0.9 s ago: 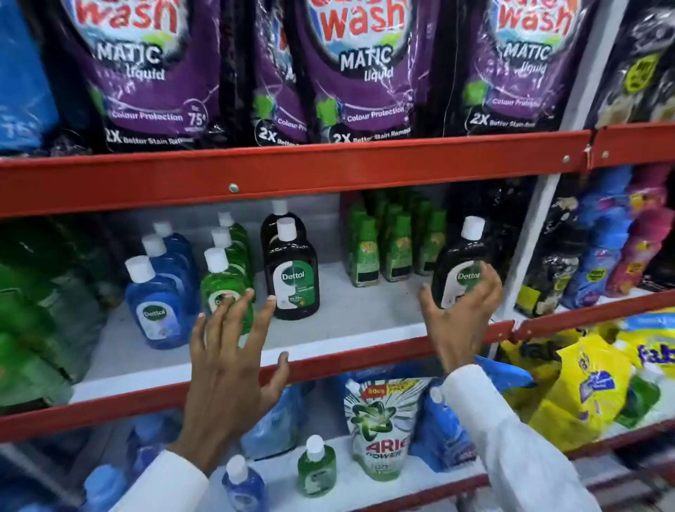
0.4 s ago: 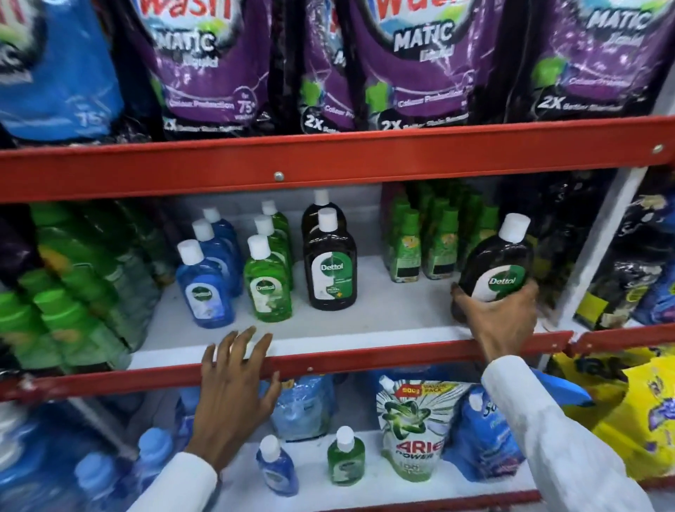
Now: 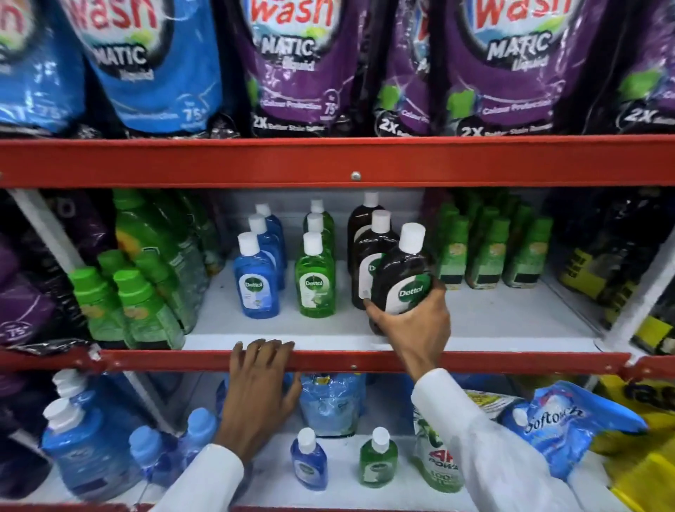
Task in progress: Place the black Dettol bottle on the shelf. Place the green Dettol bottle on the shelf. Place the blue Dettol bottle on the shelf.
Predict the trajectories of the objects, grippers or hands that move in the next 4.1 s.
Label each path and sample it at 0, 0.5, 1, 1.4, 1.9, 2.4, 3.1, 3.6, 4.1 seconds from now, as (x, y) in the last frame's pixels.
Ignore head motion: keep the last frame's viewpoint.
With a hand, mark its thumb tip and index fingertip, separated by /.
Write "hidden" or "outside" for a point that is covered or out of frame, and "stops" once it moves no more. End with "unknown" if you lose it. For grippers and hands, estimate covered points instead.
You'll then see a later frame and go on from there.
black Dettol bottle: (402, 282) (383, 285) stops
green Dettol bottle: (378, 459) (378, 459) (378, 459) (375, 452) (346, 341) (302, 300) stops
blue Dettol bottle: (309, 460) (309, 460) (309, 460) (309, 460) (309, 460) (309, 460) (309, 460) (302, 455) (249, 322)
left hand: (297, 378)/(287, 353) (292, 396)/(286, 347) (292, 399)/(285, 342) (285, 401)/(283, 340) (259, 403)/(257, 343) (240, 408)/(243, 344) (221, 402)/(227, 343) (220, 404)/(227, 343) (222, 410)/(217, 343)
right hand: (366, 300)/(423, 281) (350, 306)/(411, 284) (371, 480)/(408, 441) (349, 461)/(386, 439) (309, 349)/(362, 323) (280, 302)/(324, 296) (306, 458)/(328, 414) (294, 465)/(306, 440) (233, 325)/(255, 302)

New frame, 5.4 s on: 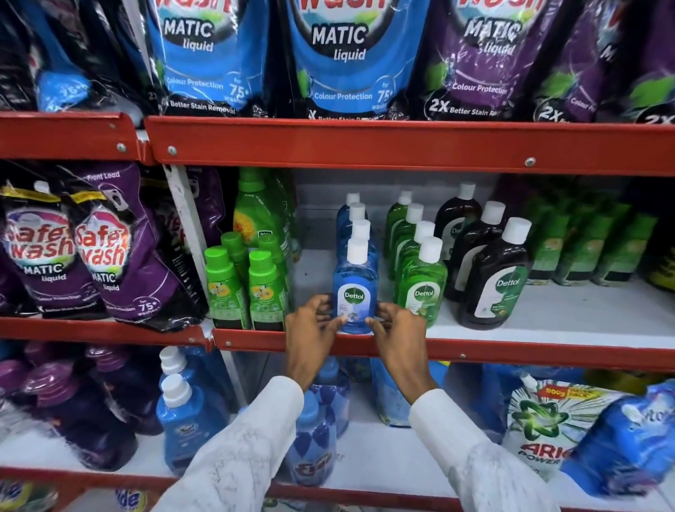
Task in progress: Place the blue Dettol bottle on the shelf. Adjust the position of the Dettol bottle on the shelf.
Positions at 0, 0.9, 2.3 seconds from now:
left hand: (346, 320)/(334, 298) (383, 329)/(382, 325) (409, 310)/(405, 310)
right hand: (367, 319)/(369, 306) (443, 314)/(446, 304) (487, 317)/(490, 317)

